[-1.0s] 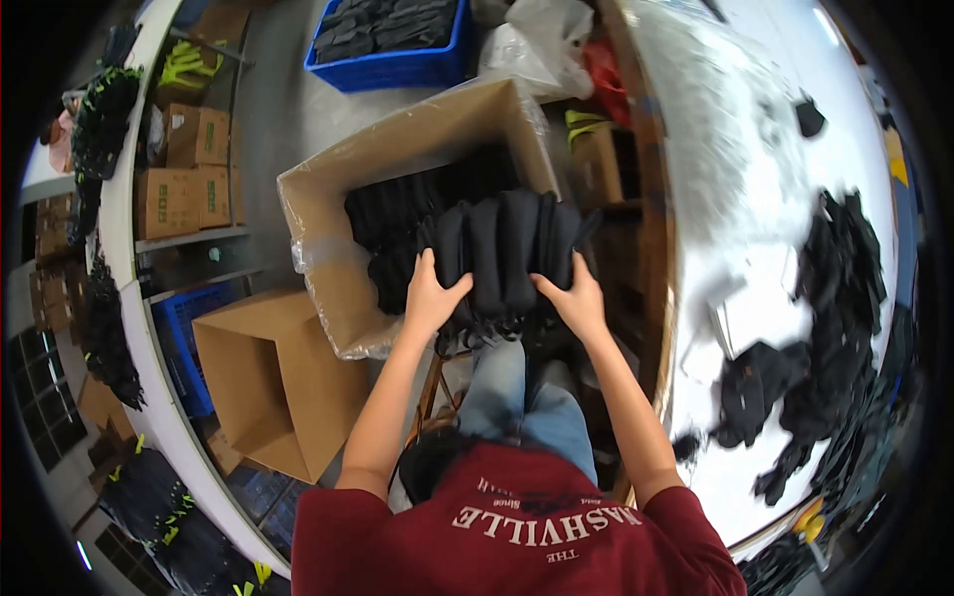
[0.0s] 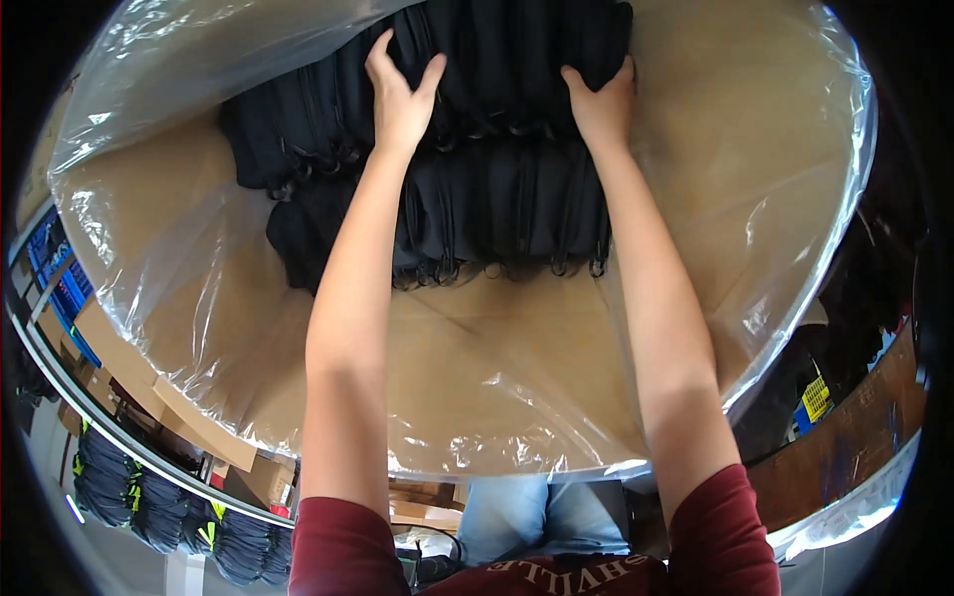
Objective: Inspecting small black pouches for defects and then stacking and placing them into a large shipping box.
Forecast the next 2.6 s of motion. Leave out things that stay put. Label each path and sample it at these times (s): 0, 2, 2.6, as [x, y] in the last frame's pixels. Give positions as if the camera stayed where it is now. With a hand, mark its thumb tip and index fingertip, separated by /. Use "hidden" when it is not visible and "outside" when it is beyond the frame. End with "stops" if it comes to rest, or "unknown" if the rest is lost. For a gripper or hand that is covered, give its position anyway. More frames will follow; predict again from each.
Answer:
stack of black pouches: [507, 67] [487, 43] [487, 43]
clear plastic box liner: [462, 261] [362, 179] [424, 174]
left hand: [452, 60]/[396, 33] [94, 135]/[118, 118] [318, 265]/[299, 240]

